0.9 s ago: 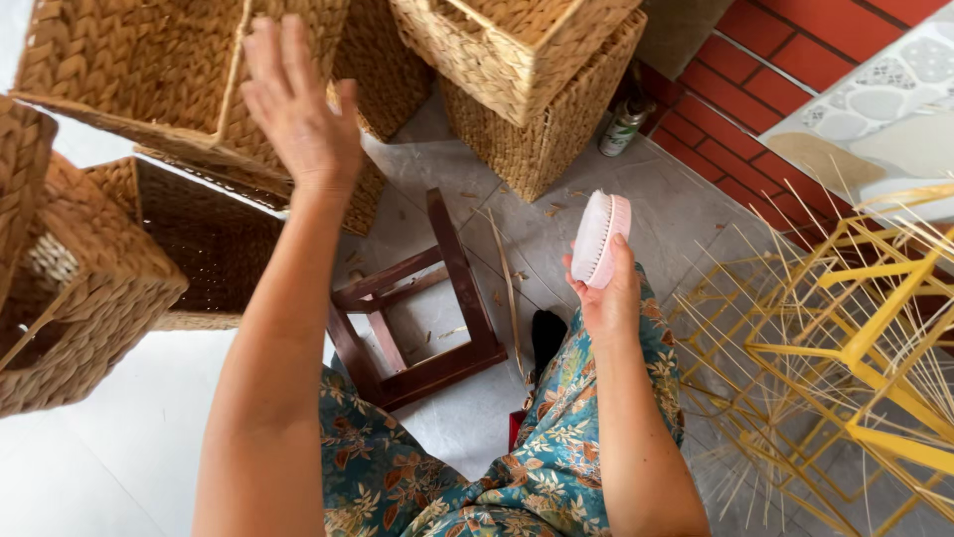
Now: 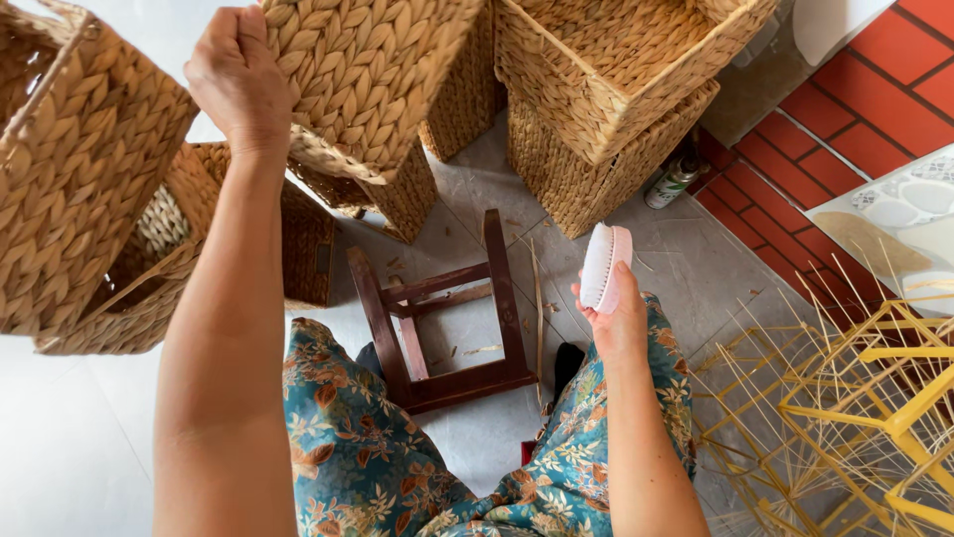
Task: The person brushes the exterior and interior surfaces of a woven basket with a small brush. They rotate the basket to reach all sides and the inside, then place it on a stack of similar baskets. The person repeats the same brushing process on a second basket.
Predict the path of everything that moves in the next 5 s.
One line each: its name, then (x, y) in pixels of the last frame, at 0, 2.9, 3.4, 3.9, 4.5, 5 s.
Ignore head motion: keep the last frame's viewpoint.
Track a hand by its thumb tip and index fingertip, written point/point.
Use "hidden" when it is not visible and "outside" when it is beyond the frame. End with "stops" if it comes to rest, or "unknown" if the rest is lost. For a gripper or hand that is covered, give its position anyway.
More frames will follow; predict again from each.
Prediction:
rectangular woven basket: (365, 78) (437, 393) (448, 387) (445, 403) (439, 411) (421, 409)
small pink oval brush: (605, 267) (624, 311) (636, 305) (668, 317) (436, 397) (583, 354)
right hand: (625, 267)/(600, 259) (650, 328)/(610, 294) (658, 324)/(614, 289) (672, 334)/(714, 285) (444, 412)/(437, 379) (571, 371)/(613, 346)

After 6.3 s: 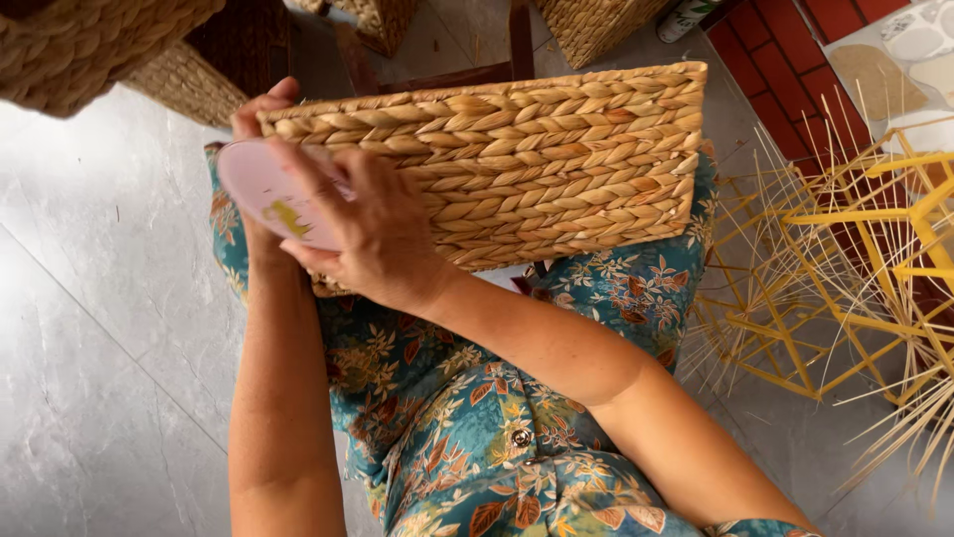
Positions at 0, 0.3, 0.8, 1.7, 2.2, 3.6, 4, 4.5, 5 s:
rectangular woven basket: (484, 172) (481, 178) (478, 172) (477, 168) (473, 177) (486, 174) (502, 170) (491, 172) (505, 163)
small pink oval brush: (283, 194) (562, 134) (451, 197) (395, 274) (700, 195) (690, 111) (359, 159) (693, 115) (308, 268)
left hand: (290, 143)/(286, 106) (255, 131)/(281, 113) (244, 120)/(270, 104) (237, 122)/(265, 103) (245, 127)/(267, 104) (239, 118)/(279, 100) (244, 118)/(284, 99) (260, 116)/(291, 100) (252, 111)/(285, 94)
right hand: (290, 243)/(289, 146) (548, 172)/(590, 105) (436, 230)/(480, 157) (397, 310)/(410, 239) (658, 212)/(748, 177) (654, 138)/(741, 79) (344, 198)/(381, 113) (651, 153)/(723, 88) (330, 304)/(308, 230)

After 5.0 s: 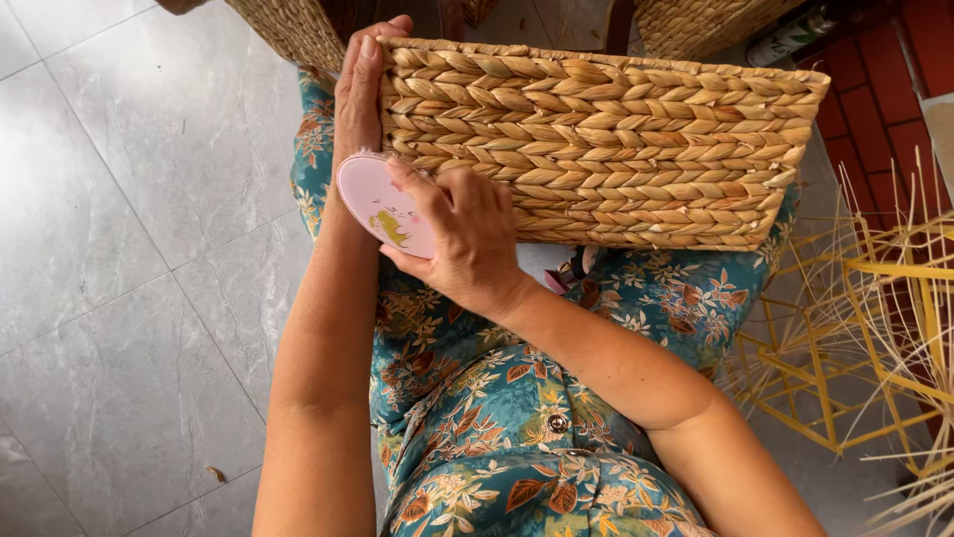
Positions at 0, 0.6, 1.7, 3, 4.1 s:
rectangular woven basket: (593, 146) (592, 146) (576, 138) (547, 147) (561, 140)
small pink oval brush: (388, 206) (650, 196) (440, 155) (756, 105) (475, 208)
left hand: (364, 42)/(396, 32) (373, 44)/(404, 34) outside/(402, 10) outside/(406, 50) outside/(393, 51)
right hand: (394, 248)/(402, 166) (609, 221)/(695, 175) (434, 192)/(466, 106) (691, 130)/(811, 89) (467, 239)/(513, 177)

